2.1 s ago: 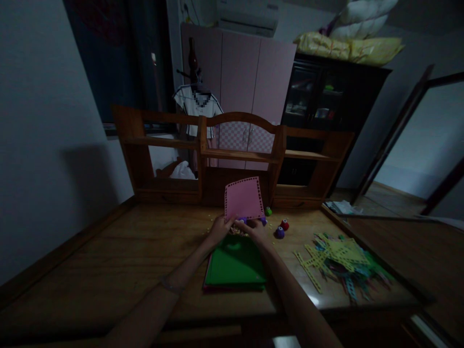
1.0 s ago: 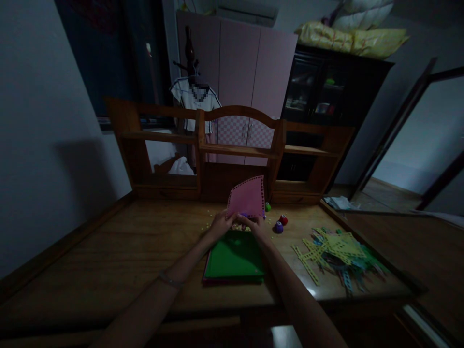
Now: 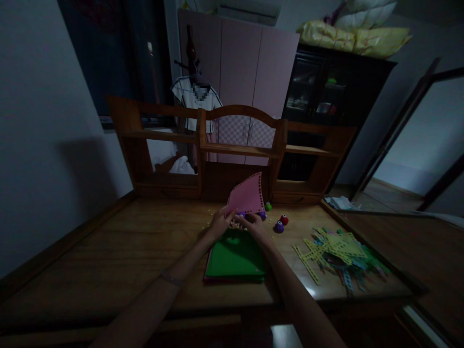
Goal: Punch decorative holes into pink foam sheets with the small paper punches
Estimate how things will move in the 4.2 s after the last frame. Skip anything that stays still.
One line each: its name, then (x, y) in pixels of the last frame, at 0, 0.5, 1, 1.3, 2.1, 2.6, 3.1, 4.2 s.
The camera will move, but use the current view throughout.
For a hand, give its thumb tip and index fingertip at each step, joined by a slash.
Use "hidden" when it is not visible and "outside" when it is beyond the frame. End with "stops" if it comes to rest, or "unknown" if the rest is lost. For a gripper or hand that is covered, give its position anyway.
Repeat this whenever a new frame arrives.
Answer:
pink sheet with punched border: (246, 195) (242, 190) (240, 189) (240, 188) (227, 188) (227, 189) (220, 185) (224, 194)
purple paper punch: (241, 216) (242, 213) (243, 212) (245, 211) (251, 210) (260, 208) (259, 206) (252, 219)
left hand: (237, 211)/(239, 209) (236, 209)/(241, 213) (235, 208)/(234, 212) (233, 206)/(234, 207) (226, 203)/(228, 208) (226, 204)/(229, 210) (225, 204)/(226, 205) (232, 208)/(229, 211)
right hand: (239, 217)/(240, 222) (241, 215)/(242, 219) (241, 215)/(241, 215) (244, 213)/(243, 214) (258, 204)/(252, 210) (266, 203)/(256, 209) (265, 206)/(259, 205) (247, 220)/(246, 217)

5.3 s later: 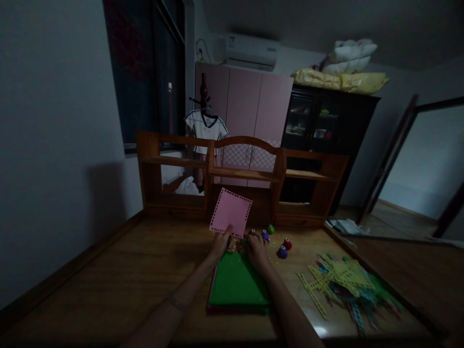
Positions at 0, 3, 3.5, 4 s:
pink sheet with punched border: (231, 213) (236, 219) (242, 220) (245, 220)
left hand: (232, 226)/(230, 242) (242, 236)/(241, 235) stops
right hand: (250, 246)/(244, 236) (258, 232)/(255, 229) (250, 238)/(249, 234) (248, 240)/(245, 236)

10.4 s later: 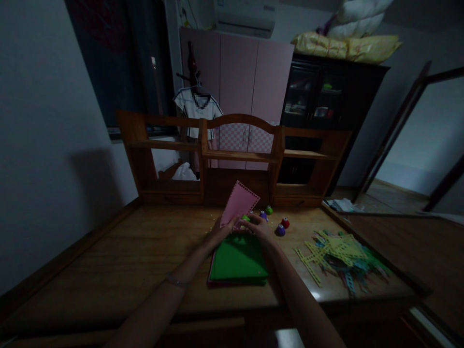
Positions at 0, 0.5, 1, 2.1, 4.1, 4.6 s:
green paper punch: (246, 219) (245, 220) (247, 220) (248, 221) (268, 210) (254, 214)
right hand: (243, 222)/(242, 218) (243, 221)/(243, 221) (243, 221)/(244, 223) (245, 222)/(245, 222) (271, 208)/(260, 213) (257, 212)/(254, 220)

